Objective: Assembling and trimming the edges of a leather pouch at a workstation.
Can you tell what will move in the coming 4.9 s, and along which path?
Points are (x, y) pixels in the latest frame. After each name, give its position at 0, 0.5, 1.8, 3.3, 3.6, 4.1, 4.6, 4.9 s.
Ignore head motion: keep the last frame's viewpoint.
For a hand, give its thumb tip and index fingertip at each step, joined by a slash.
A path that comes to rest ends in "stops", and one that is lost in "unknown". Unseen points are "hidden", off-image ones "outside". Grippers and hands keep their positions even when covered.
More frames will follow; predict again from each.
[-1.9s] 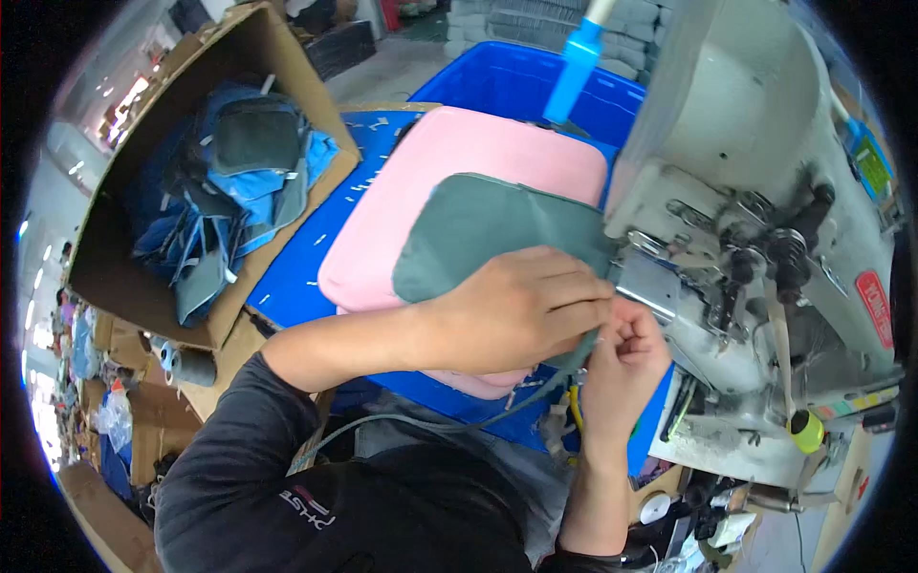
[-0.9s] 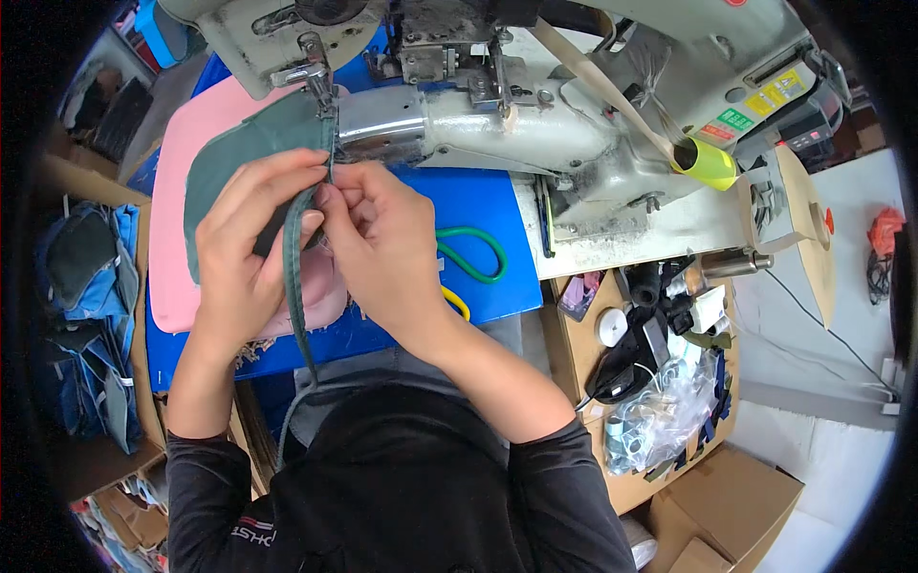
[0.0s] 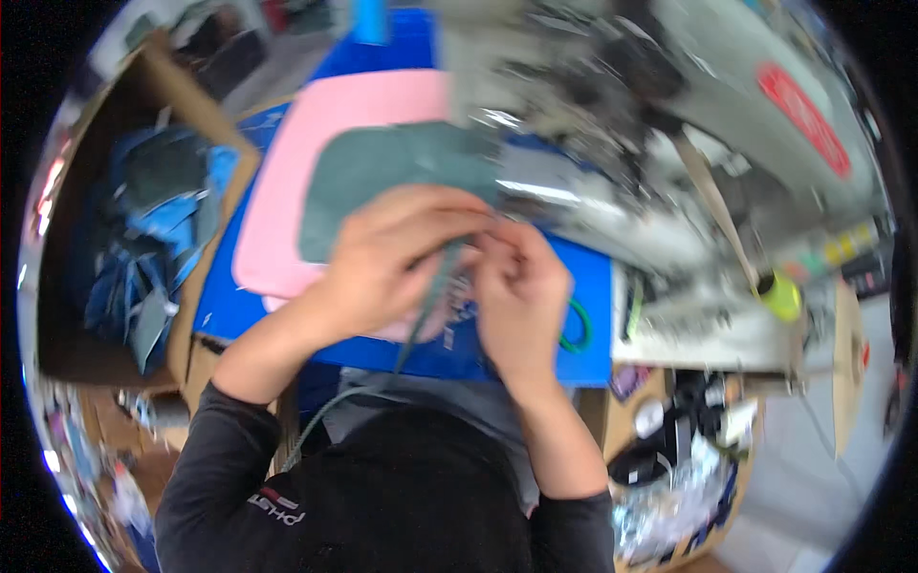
gray-green pouch panel: (394, 179) (343, 179) (386, 182) (343, 163) (346, 159) (349, 154) (348, 141) (339, 158)
gray-green piping strip: (427, 305) (449, 307) (394, 335) (424, 291) (433, 299) (424, 295) (400, 281) (400, 294)
left hand: (421, 237)/(444, 209) (444, 255)/(466, 227) (417, 283)/(430, 259) (427, 229)/(447, 199) (442, 244)/(457, 212) (433, 229)/(453, 206) (418, 204)/(441, 182) (433, 220)/(450, 193)
right hand: (450, 229)/(443, 212) (463, 231)/(463, 206) (441, 228)/(425, 247) (462, 215)/(460, 215) (466, 207)/(463, 205) (448, 216)/(452, 223) (439, 208)/(441, 221) (451, 212)/(451, 225)

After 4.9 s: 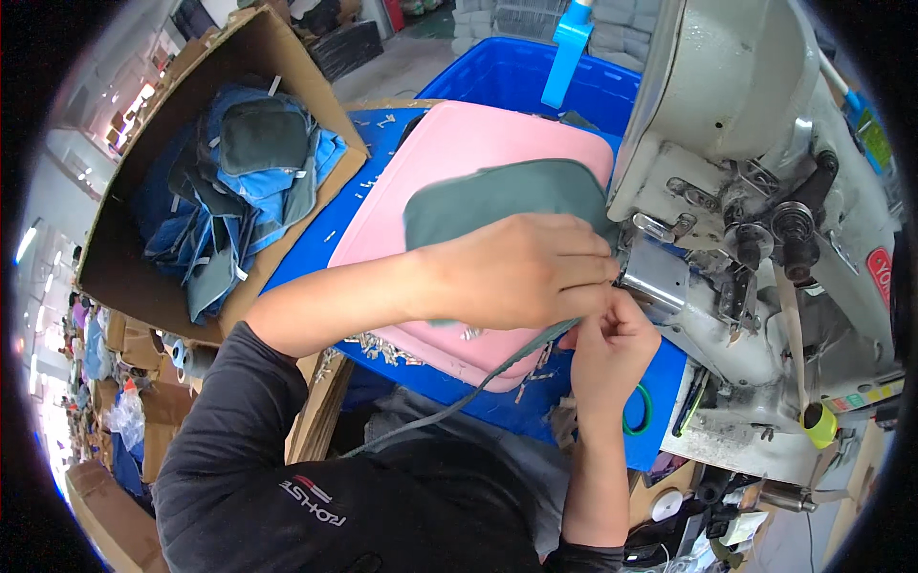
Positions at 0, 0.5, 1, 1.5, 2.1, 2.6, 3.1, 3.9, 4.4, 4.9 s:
gray-green pouch panel: (505, 208) (504, 268) (519, 301) (531, 262) (531, 253) (531, 239) (505, 204) (575, 256) (539, 225) (539, 218)
gray-green piping strip: (516, 357) (510, 353) (525, 368) (526, 383) (502, 406) (527, 396) (470, 365) (541, 427) (540, 390) (552, 403)
left hand: (574, 302)/(598, 284) (563, 291)/(605, 276) (567, 307)/(612, 291) (566, 333)/(608, 311) (563, 350)/(602, 326) (579, 346)/(616, 317) (557, 339)/(594, 332) (489, 408)/(531, 401) (569, 327)/(598, 316) (572, 344)/(598, 321)
right hand: (586, 296)/(582, 308) (593, 294)/(586, 298) (610, 296)/(600, 294) (609, 306)/(611, 281) (611, 321)/(613, 300) (623, 308)/(620, 293) (590, 315)/(586, 309) (551, 357)/(538, 354) (556, 431)/(559, 419) (598, 313)/(594, 319)

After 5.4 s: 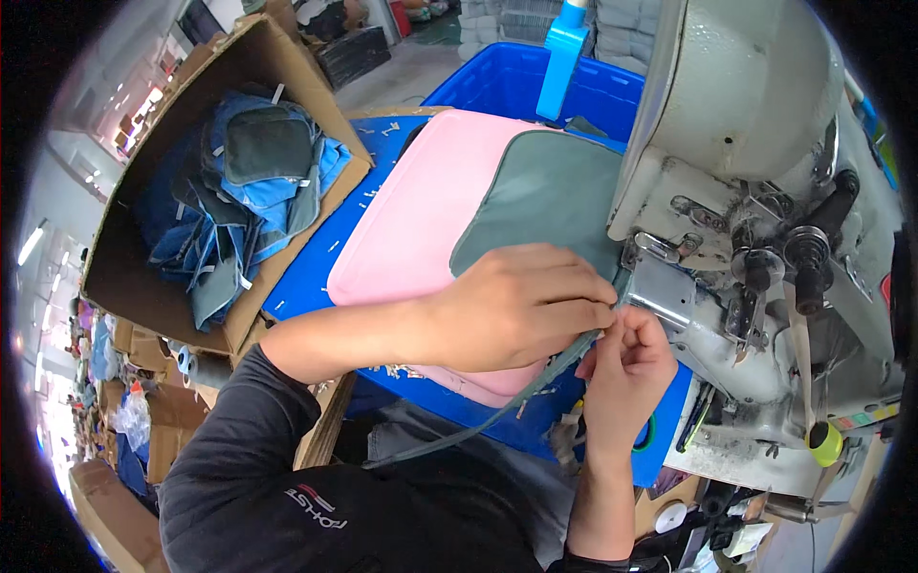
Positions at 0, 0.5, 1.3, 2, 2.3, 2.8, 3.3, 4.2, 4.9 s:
gray-green pouch panel: (545, 211) (544, 196) (512, 228) (501, 249) (503, 253) (507, 248) (509, 264) (513, 243) (519, 229)
gray-green piping strip: (536, 385) (513, 351) (526, 386) (523, 395) (523, 398) (521, 370) (532, 409) (540, 399) (535, 388)
left hand: (572, 330)/(600, 317) (571, 297)/(611, 280) (565, 325)/(601, 310) (571, 330)/(608, 314) (577, 333)/(611, 318) (574, 331)/(602, 305) (555, 366)/(592, 341) (578, 349)/(604, 329) (573, 337)/(606, 321)
right hand: (606, 314)/(602, 318) (579, 304)/(571, 317) (592, 318)/(585, 315) (611, 314)/(602, 314) (609, 318)/(605, 304) (579, 351)/(559, 341) (584, 364)/(615, 323) (605, 332)/(634, 290) (598, 322)/(593, 325)

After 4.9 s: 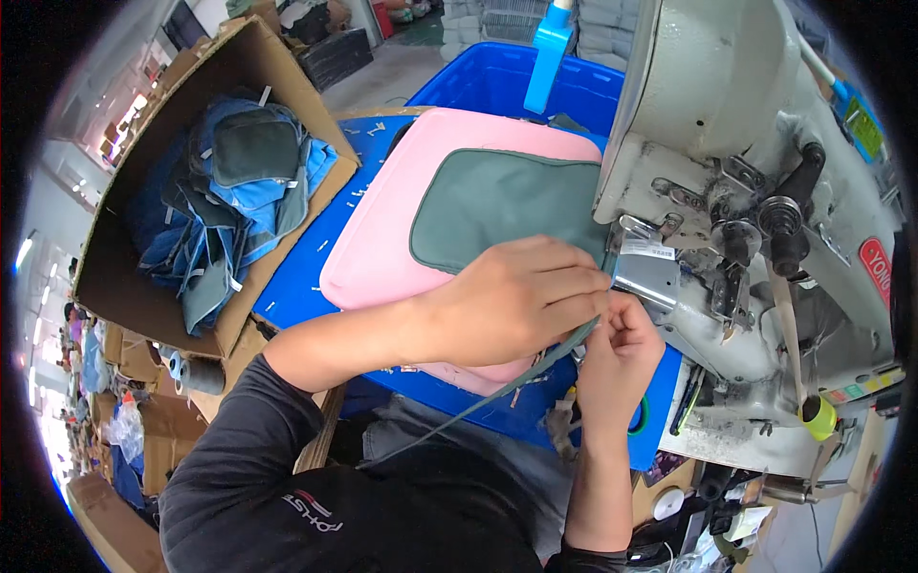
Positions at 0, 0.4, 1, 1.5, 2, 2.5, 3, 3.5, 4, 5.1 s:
gray-green pouch panel: (509, 218) (511, 207) (507, 197) (471, 214) (541, 230) (503, 255) (498, 283) (513, 290) (516, 284) (521, 287)
gray-green piping strip: (531, 372) (525, 362) (506, 340) (485, 338) (493, 337) (501, 356) (514, 376) (525, 378) (525, 378) (503, 364)
left hand: (566, 321)/(597, 303) (561, 305)/(599, 292) (548, 278)/(589, 274) (548, 306)/(588, 291) (556, 291)/(579, 275) (548, 296)/(588, 282) (566, 316)/(603, 294) (564, 324)/(602, 300) (577, 316)/(606, 295) (563, 313)/(586, 291)
right hand: (589, 306)/(585, 309) (581, 301)/(575, 299) (566, 287)/(559, 293) (574, 307)/(572, 303) (557, 280)/(557, 288) (581, 298)/(568, 309) (599, 296)/(590, 301) (607, 300)/(595, 308) (614, 294)/(597, 305) (565, 305)/(577, 296)

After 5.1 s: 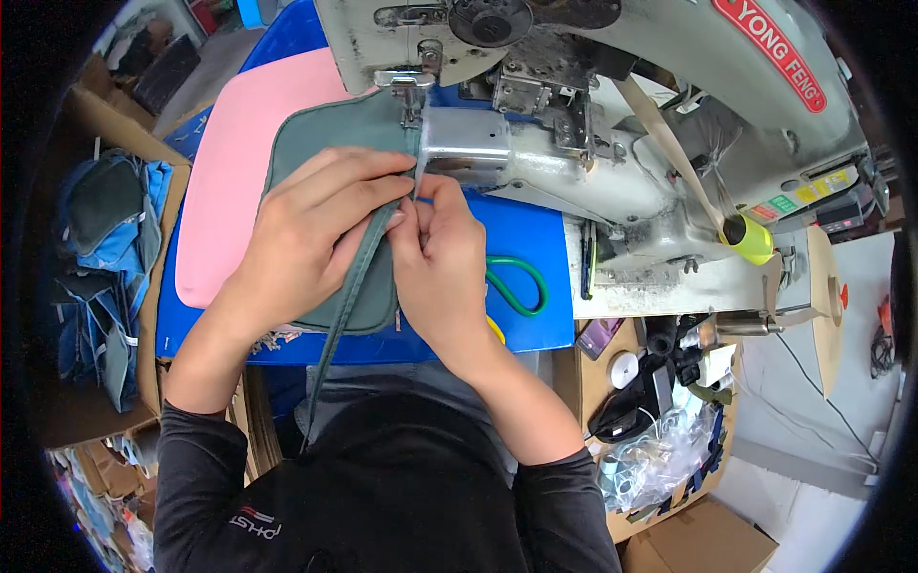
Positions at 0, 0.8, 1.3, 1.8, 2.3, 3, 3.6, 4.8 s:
gray-green pouch panel: (337, 208) (341, 208) (356, 221) (343, 197) (344, 197) (342, 188) stops
gray-green piping strip: (350, 294) (353, 292) (357, 313) (397, 314) (391, 309) (387, 291) (365, 304) (282, 346)
scissors with green and yellow handles: (499, 286) (499, 286) (499, 286) (499, 286) (499, 286) (499, 286) (493, 287) (520, 287)
left hand: (387, 215)/(402, 183) (390, 212)/(407, 184) (398, 196)/(409, 164) (411, 236)/(423, 203) (410, 235)/(424, 199) (400, 222)/(422, 184) (429, 180)/(428, 206) (394, 192)/(392, 204)
right hand: (396, 208)/(407, 194) (401, 207)/(410, 200) (425, 202)/(423, 208) (431, 211)/(423, 204) (429, 206)/(425, 198) (428, 194)/(426, 190) (505, 314)/(516, 265) (500, 342)/(529, 314)

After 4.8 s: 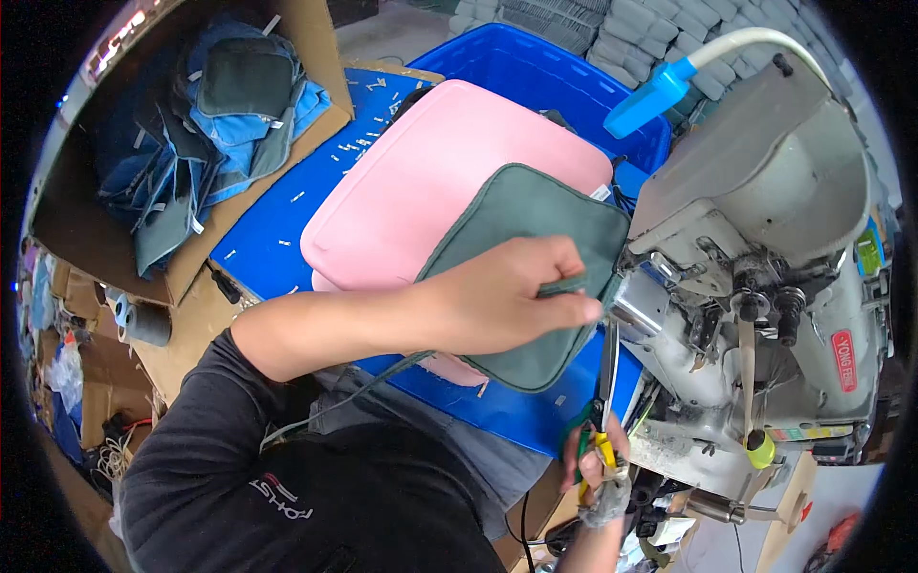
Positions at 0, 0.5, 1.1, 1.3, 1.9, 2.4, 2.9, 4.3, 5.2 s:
gray-green piping strip: (402, 365) (456, 357) (457, 359) (456, 359) (415, 350) (379, 360) (408, 345) (390, 323) hidden
scissors with green and yellow handles: (598, 413) (575, 414) (578, 415) (577, 409) (575, 396) (570, 393) (576, 388) (628, 397) (663, 371)
left hand: (583, 312)/(566, 312) (604, 296)/(590, 314) (609, 300)/(593, 318) (609, 301)/(592, 320) (596, 309)/(574, 304) (584, 314)/(576, 296) (582, 310)/(579, 298) (582, 284)/(586, 270) (527, 376)/(565, 346)
right hand: (569, 448)/(590, 434) (576, 445)/(533, 427) (594, 438)/(533, 436) (597, 435)/(534, 433) (601, 410)/(526, 419) (572, 402)/(521, 412) (582, 398)/(523, 416) (635, 419)/(627, 424) (649, 411)/(677, 396)

